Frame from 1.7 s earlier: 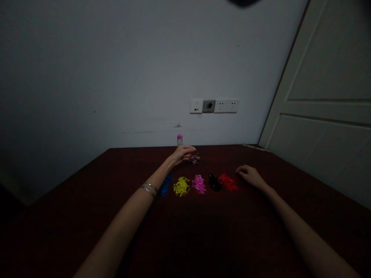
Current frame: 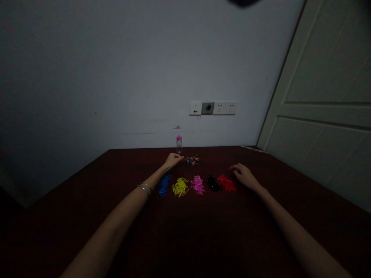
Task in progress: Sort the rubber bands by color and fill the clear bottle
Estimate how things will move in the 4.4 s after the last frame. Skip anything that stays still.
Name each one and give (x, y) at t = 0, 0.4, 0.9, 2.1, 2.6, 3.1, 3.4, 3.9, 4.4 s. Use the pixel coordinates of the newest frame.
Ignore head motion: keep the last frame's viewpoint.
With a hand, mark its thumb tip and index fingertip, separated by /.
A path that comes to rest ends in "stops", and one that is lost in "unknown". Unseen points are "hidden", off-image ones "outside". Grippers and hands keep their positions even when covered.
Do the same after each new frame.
black rubber band: hidden hidden hidden (205, 157) (212, 158) (212, 176) hidden hidden hidden
left hand: (184, 157)/(183, 162) (162, 155)/(162, 160) (161, 157)/(161, 162) (160, 157)/(161, 162) (160, 158)/(160, 162) (160, 158)/(160, 162) (160, 158)/(161, 162) (165, 159)/(164, 161) (189, 167)/(190, 166)
right hand: (235, 171)/(229, 171) (227, 169)/(221, 166) (204, 164)/(202, 165) (207, 157)/(206, 158) (214, 158)/(213, 159) (213, 174)/(213, 176) (214, 172)/(213, 175) (222, 169)/(221, 170) (224, 169)/(222, 170)

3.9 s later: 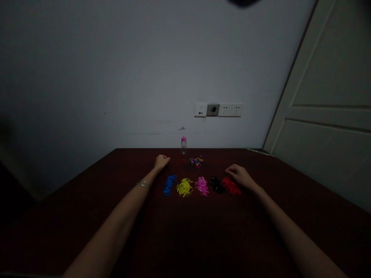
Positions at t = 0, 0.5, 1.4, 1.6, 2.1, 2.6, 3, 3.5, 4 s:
pink rubber band: hidden hidden hidden (196, 163) (198, 159) (201, 171) (201, 178) hidden hidden
left hand: (169, 159)/(168, 161) (193, 168)/(194, 167) (194, 164)/(196, 166) (195, 163)/(196, 165) (197, 158)/(197, 161) (199, 170)/(198, 171) (199, 178)/(201, 180) (170, 163)/(173, 162) (164, 163)/(166, 161)

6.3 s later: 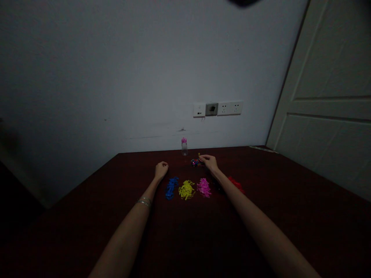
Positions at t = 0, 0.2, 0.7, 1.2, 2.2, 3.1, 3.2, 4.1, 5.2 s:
yellow rubber band: (199, 154) (200, 153) (200, 153) (189, 180) hidden hidden hidden hidden hidden
pink rubber band: hidden hidden hidden hidden hidden hidden hidden (190, 153) (201, 179)
left hand: (167, 166)/(168, 165) (166, 166)/(168, 166) (166, 166)/(168, 165) (166, 166)/(168, 166) (173, 165)/(174, 163) (193, 164)/(193, 164) (194, 164)/(193, 164) (190, 153)/(189, 154) (199, 177)/(199, 177)
right hand: (199, 157)/(199, 158) (200, 155)/(200, 156) (201, 156)/(200, 156) (190, 177)/(189, 179) (234, 164)/(233, 164) stops

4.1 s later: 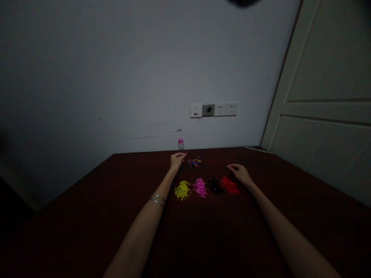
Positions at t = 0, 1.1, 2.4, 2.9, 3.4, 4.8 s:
pink rubber band: (187, 154) (197, 179) hidden hidden hidden hidden
left hand: (187, 154)/(186, 155) (195, 177)/(195, 177) (163, 158)/(165, 160) (165, 161)/(167, 164) (167, 164)/(169, 166) (167, 164)/(169, 166)
right hand: (228, 167)/(227, 167) (229, 167)/(227, 167) (228, 168)/(227, 169) (228, 166)/(226, 167) (205, 158)/(203, 157) (204, 159)/(204, 158)

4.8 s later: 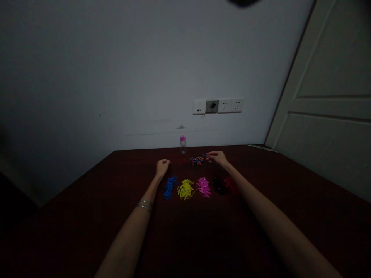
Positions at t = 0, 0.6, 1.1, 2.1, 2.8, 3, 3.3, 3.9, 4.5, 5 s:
blue rubber band: (205, 155) (207, 163) (202, 166) hidden hidden hidden hidden hidden hidden hidden
left hand: (169, 161)/(171, 164) (169, 161)/(171, 163) (169, 162)/(171, 163) (172, 163)/(173, 166) (182, 164)/(182, 162) (188, 165)/(187, 160) (192, 164)/(190, 161) stops
right hand: (206, 157)/(206, 156) (207, 164)/(211, 161) (201, 167)/(205, 164) (227, 161)/(225, 157) (241, 165)/(238, 164) stops

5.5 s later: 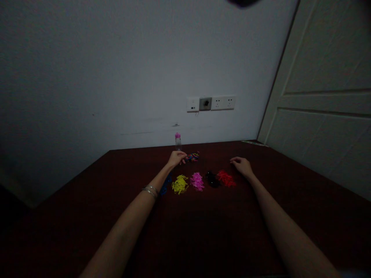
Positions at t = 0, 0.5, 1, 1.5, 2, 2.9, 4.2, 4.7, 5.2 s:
black rubber band: (188, 155) (195, 158) (207, 169) (211, 172) (208, 169) hidden hidden hidden hidden
left hand: (186, 155)/(187, 156) (194, 159)/(195, 158) (205, 170)/(207, 169) (209, 173)/(211, 172) (203, 171)/(207, 169) (204, 176)/(210, 170) (175, 157)/(174, 156) (182, 160)/(182, 159) unknown
right hand: (233, 162)/(230, 162) (233, 162)/(230, 162) (233, 162)/(230, 162) (233, 162)/(230, 162) (233, 162)/(230, 162) (232, 162)/(230, 162) (221, 177)/(217, 161) (221, 169)/(219, 159) (228, 163)/(226, 162)

